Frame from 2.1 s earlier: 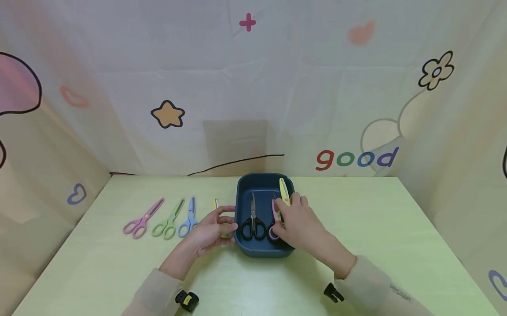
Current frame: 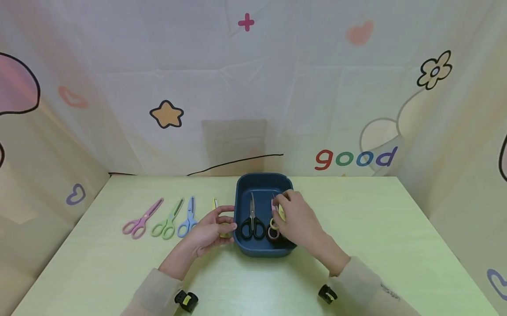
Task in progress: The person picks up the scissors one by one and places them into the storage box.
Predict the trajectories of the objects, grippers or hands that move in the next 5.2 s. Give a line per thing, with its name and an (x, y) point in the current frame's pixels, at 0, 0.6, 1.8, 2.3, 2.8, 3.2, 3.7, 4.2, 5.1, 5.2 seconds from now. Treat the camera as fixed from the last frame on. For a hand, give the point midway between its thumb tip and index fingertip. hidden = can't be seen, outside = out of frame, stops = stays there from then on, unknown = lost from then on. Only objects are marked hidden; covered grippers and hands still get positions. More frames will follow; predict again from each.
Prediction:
left hand: (240, 212) (240, 212) (240, 212) (235, 210) (227, 210) (231, 217) (233, 219) (232, 223) (230, 220) (229, 218)
right hand: (275, 208) (295, 195) (295, 206) stops

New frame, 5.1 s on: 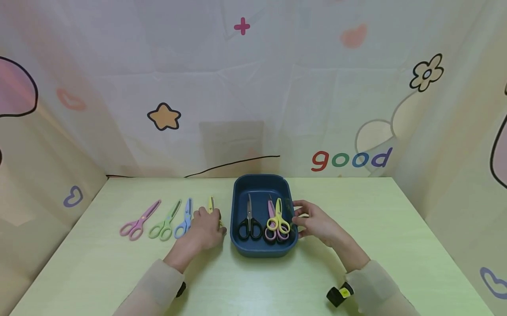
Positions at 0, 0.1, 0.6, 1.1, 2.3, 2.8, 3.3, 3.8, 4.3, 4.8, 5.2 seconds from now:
yellow scissors: (211, 210) (211, 208) (212, 197) (224, 192) (253, 203) (252, 209) (253, 211) (253, 211) (253, 208) (252, 218) (252, 218)
left hand: (227, 221) (227, 219) (228, 209) (239, 204) (265, 214) (263, 218) (264, 218) (266, 216) (267, 215) (247, 208) (223, 208)

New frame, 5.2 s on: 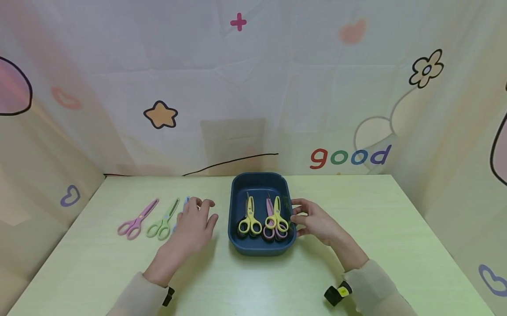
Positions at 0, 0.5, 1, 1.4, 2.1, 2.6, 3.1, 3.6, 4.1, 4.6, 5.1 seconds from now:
blue scissors: (185, 208) (185, 208) (185, 213) (185, 213) (185, 211) (183, 209) (190, 202) (202, 195) (223, 194) (242, 193) (252, 201)
left hand: (221, 207) (208, 218) (203, 222) (203, 223) (202, 224) (201, 220) (207, 214) (217, 208) (235, 208) (254, 209) (263, 213)

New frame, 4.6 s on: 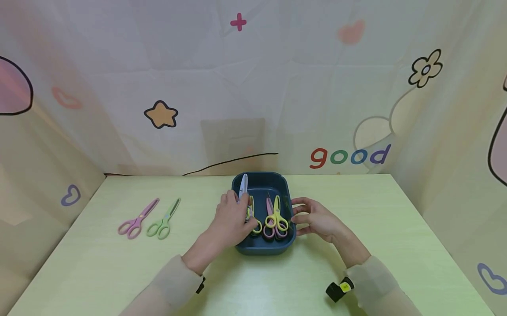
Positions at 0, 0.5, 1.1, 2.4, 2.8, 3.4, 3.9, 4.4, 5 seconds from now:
blue scissors: (242, 192) (252, 200) (251, 206) (251, 207) (250, 214) stops
green scissors: (165, 219) (165, 219) (165, 219) (165, 219) (165, 219) (165, 219) (165, 219) (165, 219) (171, 211)
left hand: (254, 208) (263, 213) (263, 215) (263, 215) (257, 209) (235, 202) (214, 206) (199, 217) (183, 222)

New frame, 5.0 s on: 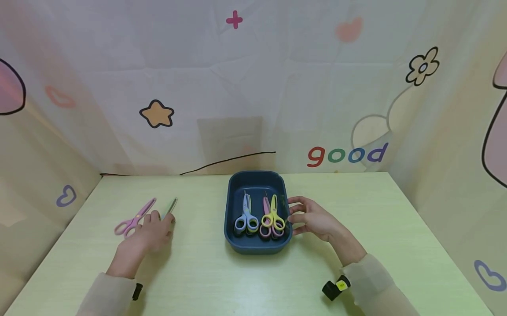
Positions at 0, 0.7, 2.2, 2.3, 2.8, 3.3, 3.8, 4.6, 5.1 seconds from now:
green scissors: (166, 213) (169, 213) (180, 204) (182, 202) (188, 198) (205, 196) (231, 196) (247, 201) (247, 204)
left hand: (181, 222) (185, 221) (194, 215) (195, 214) (201, 208) (218, 207) (243, 210) (259, 213) (258, 213)

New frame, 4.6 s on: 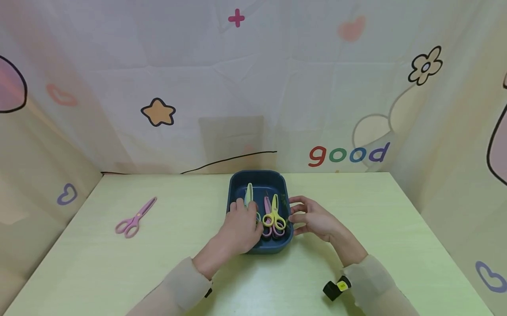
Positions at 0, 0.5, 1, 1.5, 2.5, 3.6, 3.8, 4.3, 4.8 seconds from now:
green scissors: (249, 200) (248, 203) (247, 205) (247, 206) (246, 211) stops
left hand: (260, 212) (259, 213) (260, 211) (260, 212) (245, 212) (185, 220) (178, 220) (160, 219) (152, 220)

